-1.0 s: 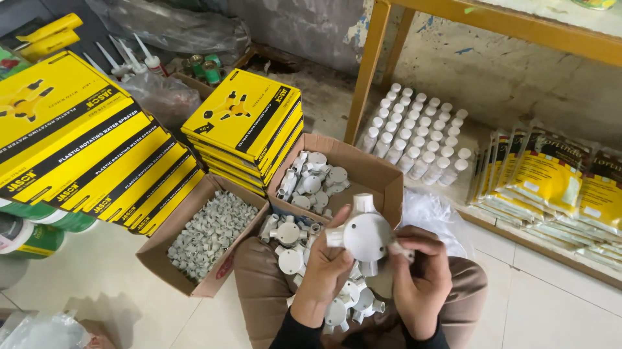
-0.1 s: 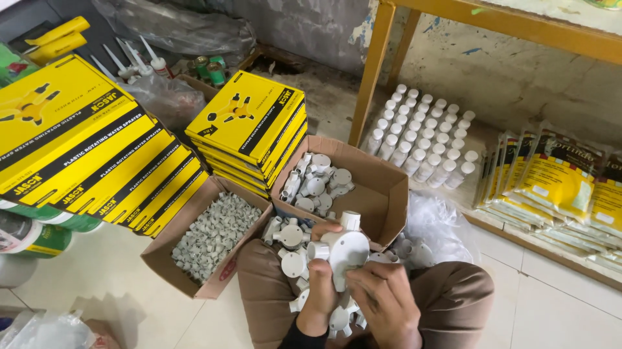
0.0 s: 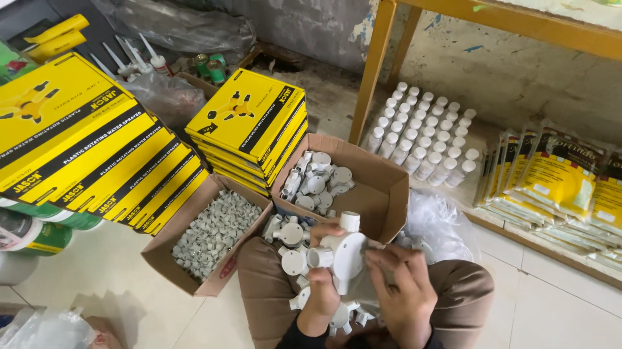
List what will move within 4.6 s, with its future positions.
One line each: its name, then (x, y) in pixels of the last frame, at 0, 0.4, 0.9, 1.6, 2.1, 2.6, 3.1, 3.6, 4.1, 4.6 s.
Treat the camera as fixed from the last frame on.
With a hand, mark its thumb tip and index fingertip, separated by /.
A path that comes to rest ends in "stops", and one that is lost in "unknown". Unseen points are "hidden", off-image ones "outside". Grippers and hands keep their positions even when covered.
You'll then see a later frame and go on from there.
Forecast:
white round plastic junction box: (348, 255) (349, 257) (356, 261) (352, 258) (356, 263) (349, 265) (360, 258) (349, 262) (360, 260) (363, 267)
small gray-beige wiping cloth: (364, 284) (361, 290) (368, 296) (362, 275) (358, 281) (359, 294) (357, 281) (363, 288) (363, 269) (391, 270)
left hand: (307, 275)/(343, 236) (307, 264)/(345, 222) (326, 263)/(358, 231) (329, 270)/(360, 235) (330, 281)/(365, 251) (309, 269)/(341, 233) (328, 266)/(353, 236) (314, 266)/(345, 234) (326, 262)/(359, 239) (343, 296)/(366, 247)
right hand: (369, 259)/(374, 250) (365, 264)/(369, 256) (377, 251)/(376, 245) (374, 259)/(370, 257) (363, 266)/(363, 269) (362, 272)/(362, 272) (359, 270)/(359, 271) (370, 257)/(369, 257) (359, 269)/(365, 265) (403, 267)/(405, 263)

